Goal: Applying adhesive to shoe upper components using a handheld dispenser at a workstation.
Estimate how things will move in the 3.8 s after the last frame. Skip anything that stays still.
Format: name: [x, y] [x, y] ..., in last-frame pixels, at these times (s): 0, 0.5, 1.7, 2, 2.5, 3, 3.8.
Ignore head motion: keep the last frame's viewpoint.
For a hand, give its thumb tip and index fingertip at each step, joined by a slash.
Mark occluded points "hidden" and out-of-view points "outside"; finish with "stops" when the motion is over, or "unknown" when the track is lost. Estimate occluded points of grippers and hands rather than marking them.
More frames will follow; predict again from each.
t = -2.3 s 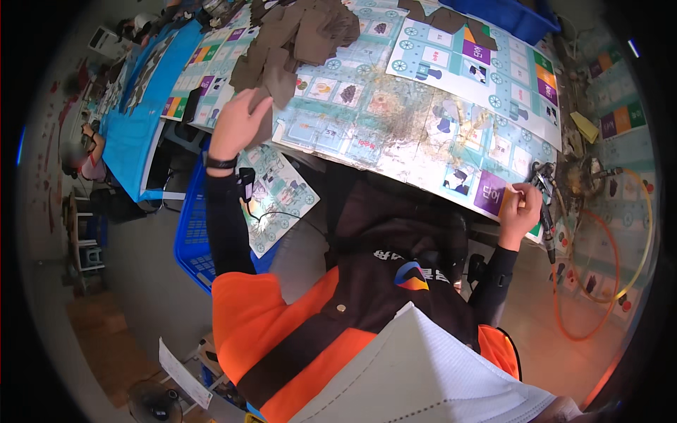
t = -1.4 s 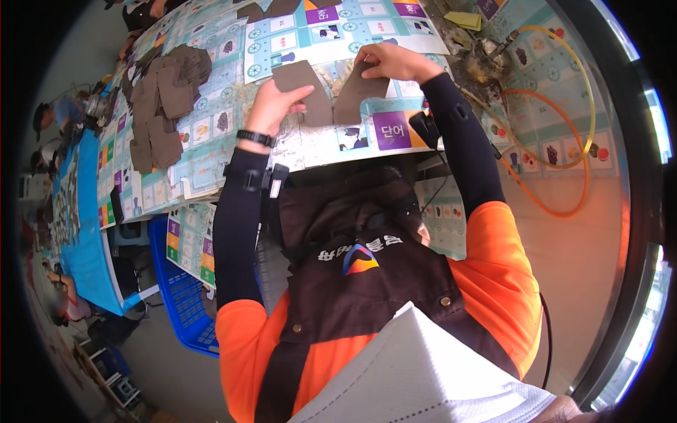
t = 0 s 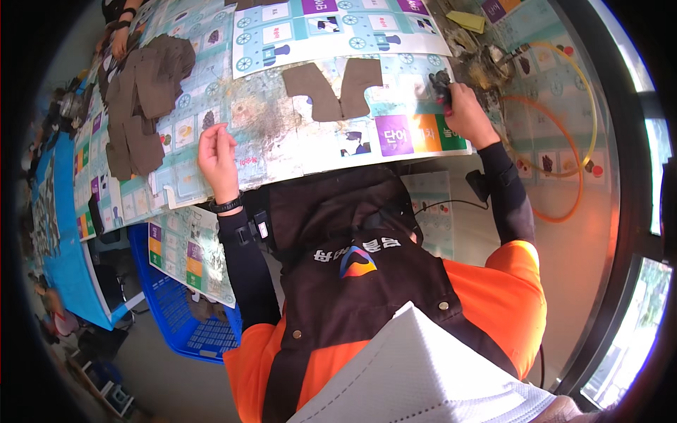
black adhesive spray gun: [442, 90] [346, 47] [346, 59] [351, 67] [357, 87] [365, 97] [380, 63]
right hand: [451, 110]/[447, 90] [366, 63]/[357, 61] [365, 73]/[362, 70] [371, 82]/[370, 78] [382, 102]/[376, 97] [385, 114]/[374, 98] [392, 79]/[392, 81]

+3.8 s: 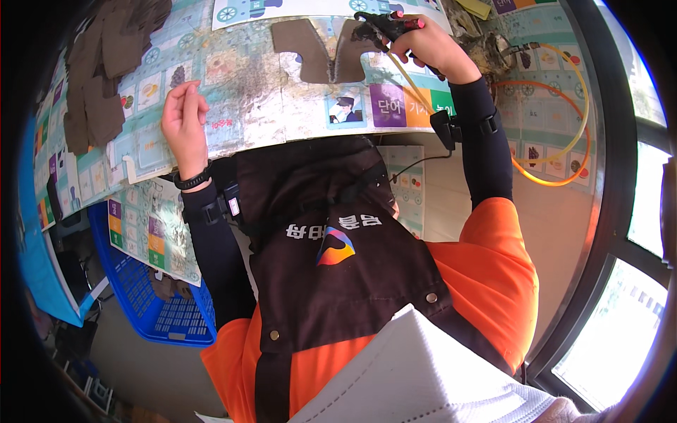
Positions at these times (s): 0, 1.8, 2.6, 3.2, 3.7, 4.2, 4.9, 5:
black adhesive spray gun: [385, 29] [445, 81] [452, 88] stops
brown V-shaped shoe upper piece: [330, 67] [328, 62] outside outside outside outside stops
right hand: [398, 47]/[397, 49] [451, 103]/[460, 78] unknown

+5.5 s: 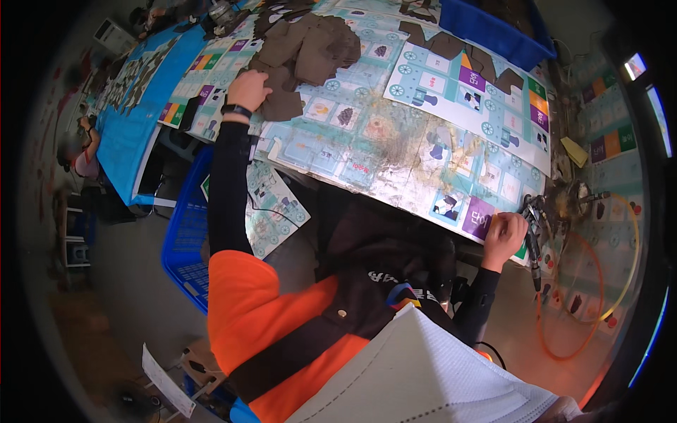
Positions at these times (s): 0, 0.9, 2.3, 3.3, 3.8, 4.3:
black adhesive spray gun: [533, 220] [533, 220] [533, 220] [523, 182] [477, 128] [476, 128]
brown V-shaped shoe upper piece: [277, 97] [338, 133] [449, 165] stops
left hand: [270, 90]/[264, 76] [286, 101]/[299, 91] [436, 132]/[427, 111] [362, 137]/[364, 131] stops
right hand: [502, 216]/[504, 219] [362, 162]/[365, 158] [483, 161]/[488, 167] [525, 197]/[526, 183] [482, 143]/[483, 148] [483, 144]/[488, 150]

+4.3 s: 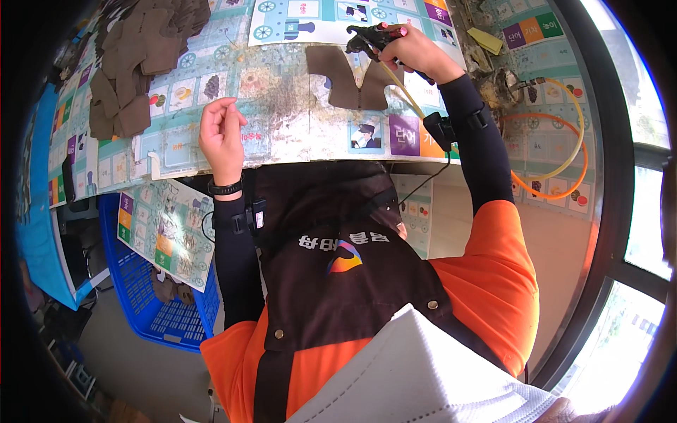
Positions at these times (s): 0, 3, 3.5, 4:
black adhesive spray gun: [373, 40] [409, 64] [416, 58] [400, 93]
right hand: [387, 56]/[395, 61] [421, 87]/[419, 85] [424, 78]/[420, 76] [412, 112]/[407, 105]

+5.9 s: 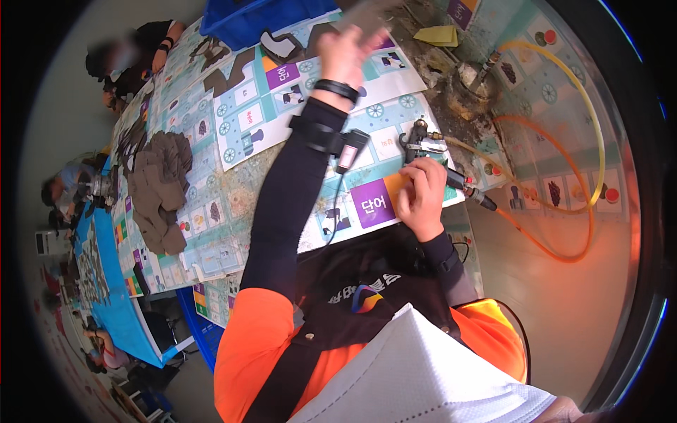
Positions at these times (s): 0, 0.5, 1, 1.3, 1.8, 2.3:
brown V-shaped shoe upper piece: [365, 19] [393, 62] [397, 65] [384, 44] [347, 26] [336, 29]
left hand: [353, 26]/[358, 25] [366, 58]/[348, 56] [372, 47]/[367, 35] [355, 36]/[346, 33] [337, 27]/[325, 34] [313, 21]/[312, 23]

